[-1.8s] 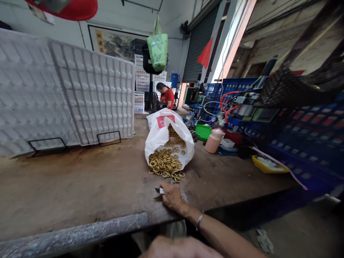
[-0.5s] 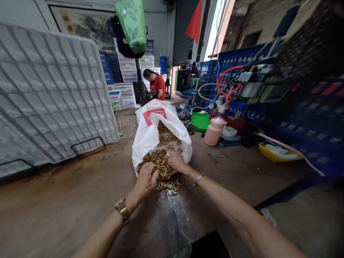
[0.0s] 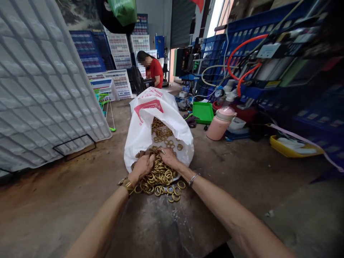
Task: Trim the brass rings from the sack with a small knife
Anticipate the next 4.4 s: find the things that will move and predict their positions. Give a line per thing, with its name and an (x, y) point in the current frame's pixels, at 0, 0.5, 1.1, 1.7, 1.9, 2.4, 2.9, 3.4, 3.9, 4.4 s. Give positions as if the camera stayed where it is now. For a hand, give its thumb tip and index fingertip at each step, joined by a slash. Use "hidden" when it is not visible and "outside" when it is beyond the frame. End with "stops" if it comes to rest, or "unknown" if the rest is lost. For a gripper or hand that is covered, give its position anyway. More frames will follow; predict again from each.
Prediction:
small knife: (162, 151) (159, 159) (154, 170) (142, 182) (135, 185) (188, 190) (186, 216) (184, 210) (175, 224) (167, 243)
pile of brass rings: (157, 174) (157, 184) (154, 200) (151, 211) (147, 213) (140, 212) (141, 206) (136, 203) stops
brass ring: hidden hidden hidden hidden hidden hidden hidden (166, 227) (162, 227) (154, 244)
left hand: (153, 156)/(153, 157) (154, 163)/(154, 164) (150, 184)/(149, 177) (139, 201)/(138, 193) (129, 203)/(129, 196) (155, 256)/(152, 233) (167, 238)/(165, 214) (149, 225)/(150, 207) (158, 244)/(158, 235) (151, 254)/(155, 252)
right hand: (160, 152)/(157, 151) (156, 160)/(154, 157) (150, 170)/(148, 167) (140, 185)/(135, 180) (135, 188)/(130, 185) (183, 191)/(176, 186) (183, 216)/(181, 205) (184, 213)/(176, 207) (164, 223)/(161, 224) (155, 243)/(154, 244)

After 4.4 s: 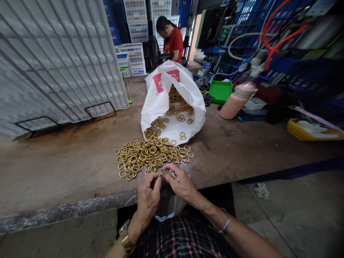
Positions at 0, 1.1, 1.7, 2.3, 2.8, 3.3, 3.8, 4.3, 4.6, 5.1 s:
small knife: (171, 173) (161, 186) (165, 178) (169, 169) (171, 166) (168, 171) (165, 176) (167, 172) (161, 181) (172, 166)
brass ring: (161, 175) (155, 184) (162, 191) (151, 192) hidden hidden hidden hidden hidden hidden
brass ring: hidden hidden hidden (166, 167) (168, 172) (158, 181) (156, 182) (156, 181) (154, 180) (157, 187)
left hand: (159, 178)/(162, 178) (153, 186)/(156, 190) (159, 195)/(161, 201) (151, 183)/(154, 187) (158, 180)/(157, 177) (156, 183)/(161, 179) (155, 181)/(158, 185) (154, 182)/(156, 186) (154, 180)/(155, 185) (155, 187)/(157, 195)
right hand: (163, 171)/(162, 173) (162, 187)/(159, 188) (172, 182)/(165, 177) (169, 170)/(167, 167) (170, 168)/(167, 166) (161, 175)/(160, 180) (157, 176)/(159, 183) (160, 173)/(158, 178) (164, 183)/(159, 181) (174, 170)/(169, 166)

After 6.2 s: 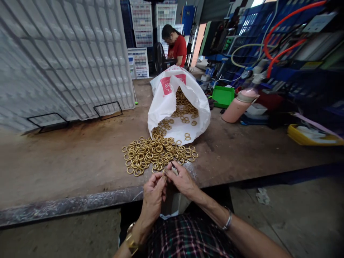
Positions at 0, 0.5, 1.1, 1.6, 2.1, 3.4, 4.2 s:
small knife: (174, 169) (172, 172) (173, 173) (167, 180) (170, 165) (177, 167) (176, 171)
brass ring: (165, 173) (163, 176) (164, 177) (162, 176) (159, 198) hidden hidden
left hand: (165, 176)/(166, 177) (166, 178)/(167, 182) (163, 177)/(164, 182) (164, 177)/(163, 185) (163, 182)/(165, 190) (166, 179)/(169, 178) (166, 176)/(167, 182)
right hand: (166, 170)/(169, 172) (164, 170)/(166, 177) (168, 173)/(168, 178) (170, 183)/(165, 182) (172, 168)/(167, 162) (168, 173)/(168, 173) (171, 172)/(170, 177)

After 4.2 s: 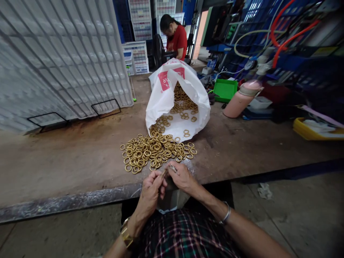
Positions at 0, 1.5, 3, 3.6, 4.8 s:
small knife: (174, 168) (155, 168) (169, 164) (170, 166) (164, 174)
brass ring: (164, 173) (141, 190) hidden hidden hidden
brass ring: hidden (152, 168) (159, 171) stops
left hand: (163, 174)/(164, 180) (141, 177)/(145, 179) (158, 174)/(160, 177) (159, 170)/(162, 173) (158, 172)/(159, 178)
right hand: (168, 169)/(167, 174) (161, 170)/(154, 165) (161, 166)/(163, 169) (162, 164)/(162, 170) (166, 176)/(162, 176)

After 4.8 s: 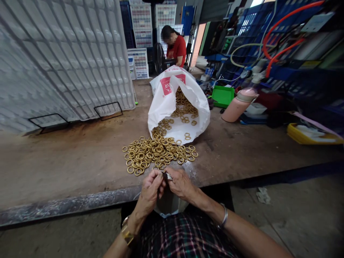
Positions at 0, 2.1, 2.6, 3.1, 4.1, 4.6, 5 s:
small knife: (167, 176) hidden hidden (181, 167) (182, 170) (173, 179) (173, 179)

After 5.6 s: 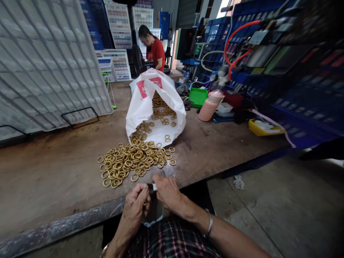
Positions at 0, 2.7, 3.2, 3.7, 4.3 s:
small knife: (153, 187) hidden hidden (152, 176) (154, 174)

